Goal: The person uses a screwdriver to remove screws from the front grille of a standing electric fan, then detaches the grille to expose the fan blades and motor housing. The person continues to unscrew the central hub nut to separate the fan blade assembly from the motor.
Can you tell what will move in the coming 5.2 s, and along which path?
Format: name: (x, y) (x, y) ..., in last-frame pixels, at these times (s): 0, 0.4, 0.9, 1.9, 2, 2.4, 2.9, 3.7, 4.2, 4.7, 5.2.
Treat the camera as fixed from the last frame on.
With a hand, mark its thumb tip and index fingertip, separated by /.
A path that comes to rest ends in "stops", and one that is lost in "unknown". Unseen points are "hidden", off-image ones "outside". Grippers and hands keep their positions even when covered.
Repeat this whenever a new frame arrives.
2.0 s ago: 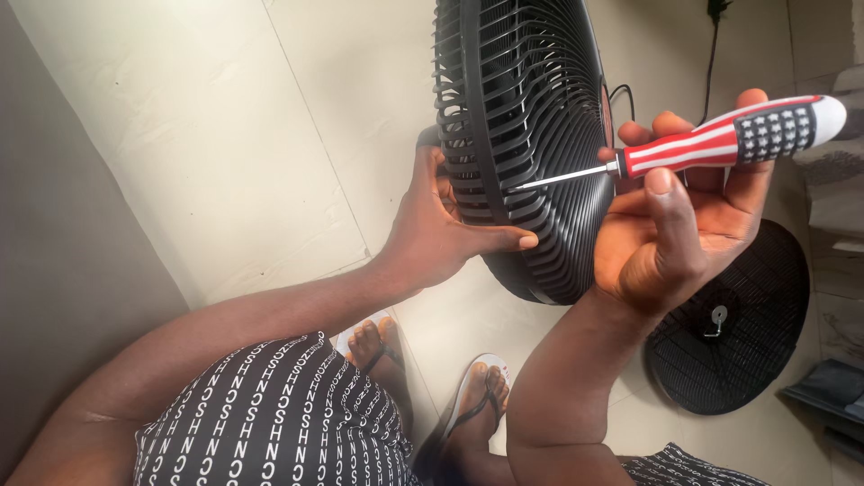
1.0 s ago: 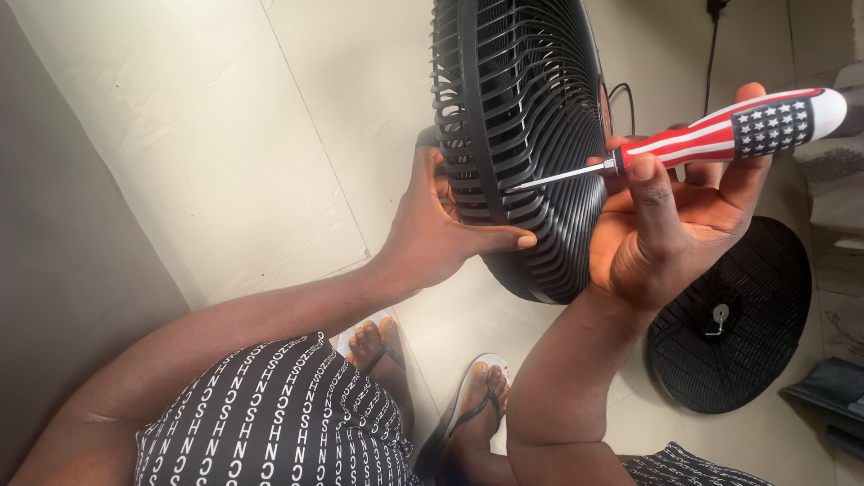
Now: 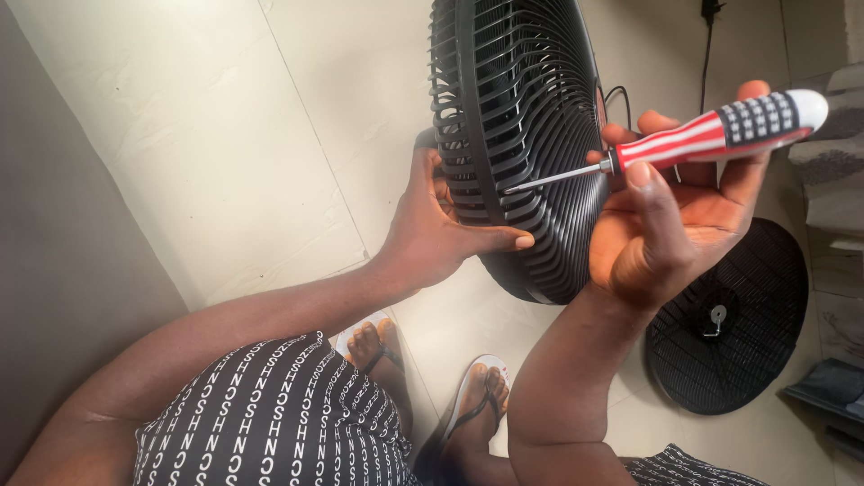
screwdriver with American flag handle: (671, 147) (672, 147) (679, 152) (709, 201) (700, 197) (535, 221) (516, 201) (618, 209) (681, 176) (678, 152) (682, 188)
black front fan grille: (539, 142) (539, 141) (542, 141) (542, 141) (542, 140) (538, 130) (529, 124) (525, 134) (530, 137) (533, 141) (528, 148)
black fan body with blades and rear grille: (445, 115) (446, 114) (450, 112) (449, 112) (448, 111) (444, 113) (437, 113) (435, 114) (437, 116) (442, 120) (431, 93)
left hand: (523, 236)/(467, 157) (525, 237)/(467, 157) (525, 239)/(467, 159) (526, 236)/(469, 155) (525, 235)/(469, 158) (522, 231)/(464, 151) (499, 224)/(455, 170) (510, 235)/(450, 169) (519, 235)/(456, 150) (532, 248)/(508, 143) (532, 283)/(539, 162)
right hand: (642, 164)/(748, 101) (638, 172)/(732, 112) (638, 152)/(756, 93) (748, 184)/(759, 132) (657, 177)/(677, 169) (514, 219)/(517, 204) (487, 194)/(521, 188) (536, 213)/(558, 206) (623, 169)/(652, 152) (677, 151)/(684, 121) (668, 198)/(707, 146)

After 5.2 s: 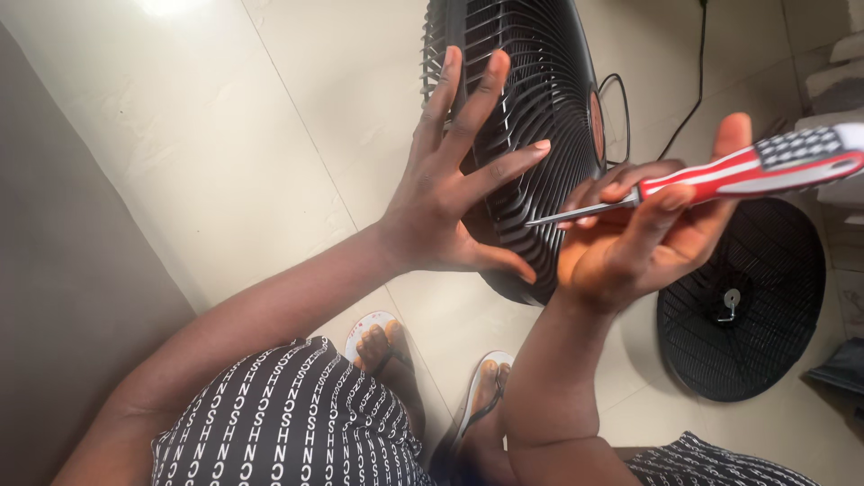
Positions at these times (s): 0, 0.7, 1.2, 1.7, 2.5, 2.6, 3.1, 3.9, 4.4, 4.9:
screwdriver with American flag handle: (699, 182) (662, 173) (660, 174) (663, 188) stops
left hand: (537, 279)/(546, 155) (546, 253)/(534, 156) (543, 240)/(532, 158) (543, 250)/(536, 155) (535, 206)/(511, 216) (533, 204)/(510, 215) (539, 211)/(518, 210) stops
right hand: (684, 193)/(729, 137) (617, 177)/(668, 132) (620, 177)/(659, 137) (613, 191)/(691, 138) (615, 186)/(703, 144) (614, 190)/(702, 152) (608, 203)/(686, 158) (621, 202)/(689, 159) (620, 194)/(706, 153) (630, 202)/(695, 163)

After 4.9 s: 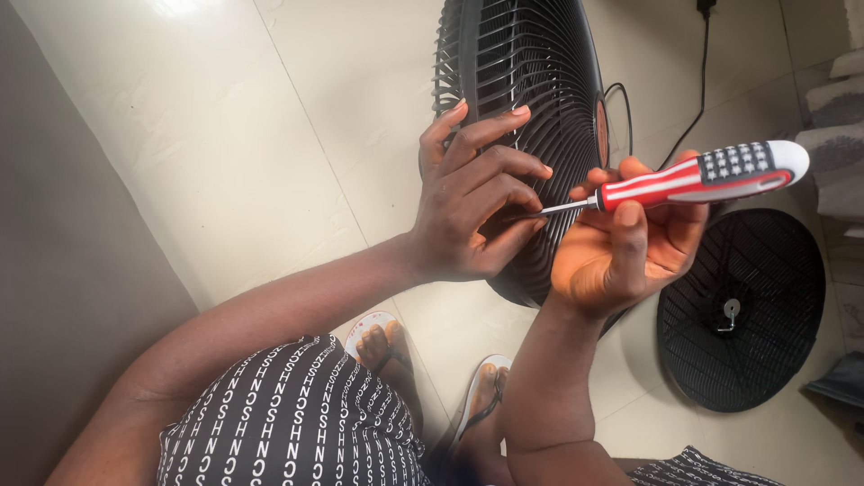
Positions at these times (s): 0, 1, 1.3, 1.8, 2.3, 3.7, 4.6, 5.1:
right hand: (626, 206)/(690, 166) (629, 201)/(703, 164) (640, 209)/(704, 166) (655, 210)/(701, 172) (666, 211)/(738, 158) (737, 208)/(791, 150) (751, 189)/(741, 151) (716, 172)/(700, 176)

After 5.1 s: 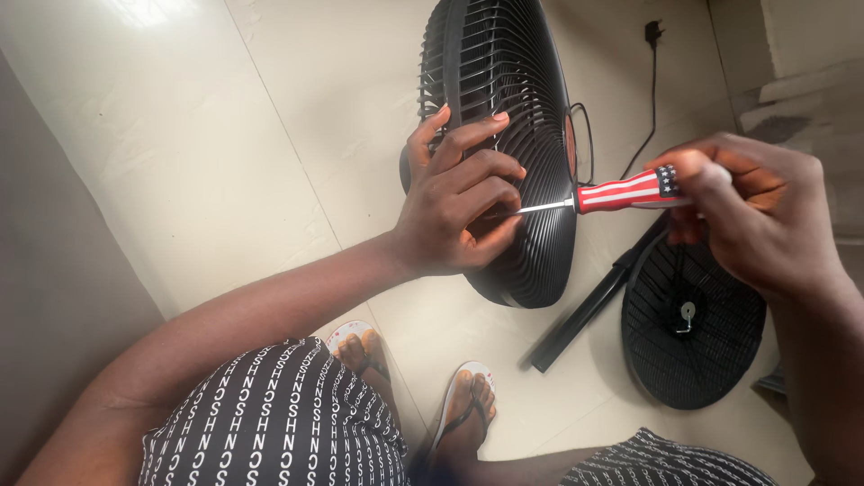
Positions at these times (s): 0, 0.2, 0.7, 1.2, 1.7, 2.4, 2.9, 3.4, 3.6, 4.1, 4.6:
right hand: (678, 167)/(664, 173) (682, 186)/(672, 152) (678, 172)/(688, 143) (673, 173)/(679, 149) (673, 175)/(681, 147) (690, 163)/(684, 149) (698, 150)/(705, 162) (702, 143)/(703, 158) (701, 145)/(699, 158) (721, 142)/(694, 150) (709, 150)/(696, 150)

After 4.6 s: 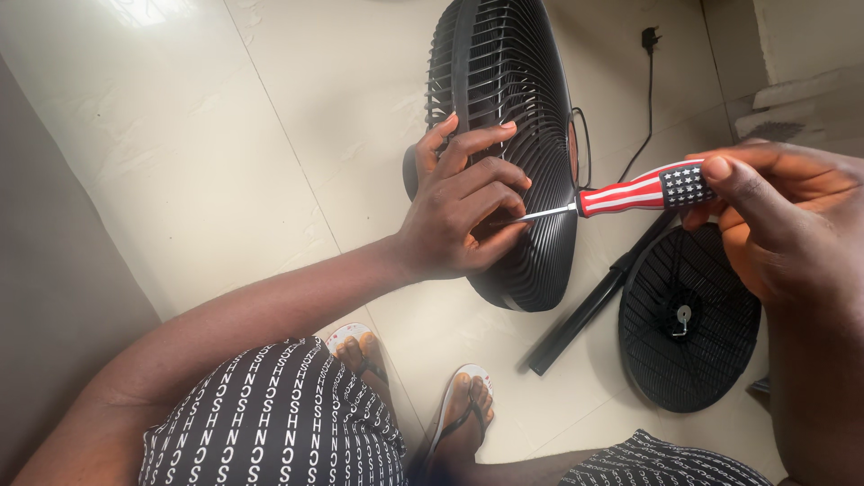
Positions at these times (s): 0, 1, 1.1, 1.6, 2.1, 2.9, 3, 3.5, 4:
right hand: (710, 159)/(697, 159) (723, 168)/(711, 166) (721, 175)/(708, 163) (728, 182)/(712, 158) (725, 177)/(714, 148) (716, 180)/(709, 144) (719, 177)/(713, 138) (703, 176)/(699, 146) (697, 160)/(692, 159)

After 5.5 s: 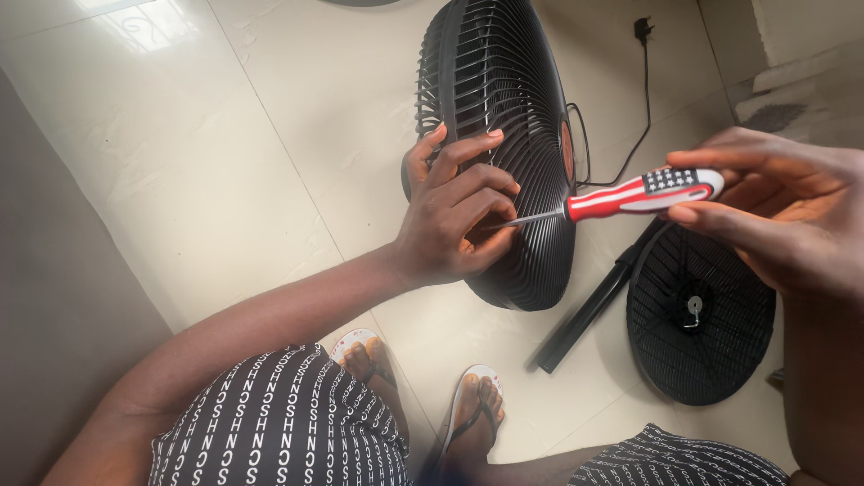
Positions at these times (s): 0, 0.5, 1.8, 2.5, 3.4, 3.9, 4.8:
screwdriver with American flag handle: (606, 203) (605, 205) (698, 257) (606, 257) (604, 266) (600, 272) (655, 223)
black front fan grille: (514, 149) (517, 149) (527, 159) (532, 163) (541, 156) (554, 159) (615, 157)
black fan body with blades and rear grille: (427, 113) (430, 112) (442, 105) (451, 146) (460, 142) (472, 146) (456, 153)
left hand: (513, 226)/(496, 227) (510, 225)/(495, 230) (491, 243)/(487, 158) (481, 264)/(460, 200) (475, 284)/(459, 186) (473, 276)/(455, 205) (387, 195)/(361, 156)
right hand: (680, 200)/(681, 158) (681, 215)/(676, 164) (670, 223)/(680, 220) (539, 267)/(523, 214) (525, 290)/(524, 208) (536, 299)/(543, 229) (575, 245)/(630, 165)

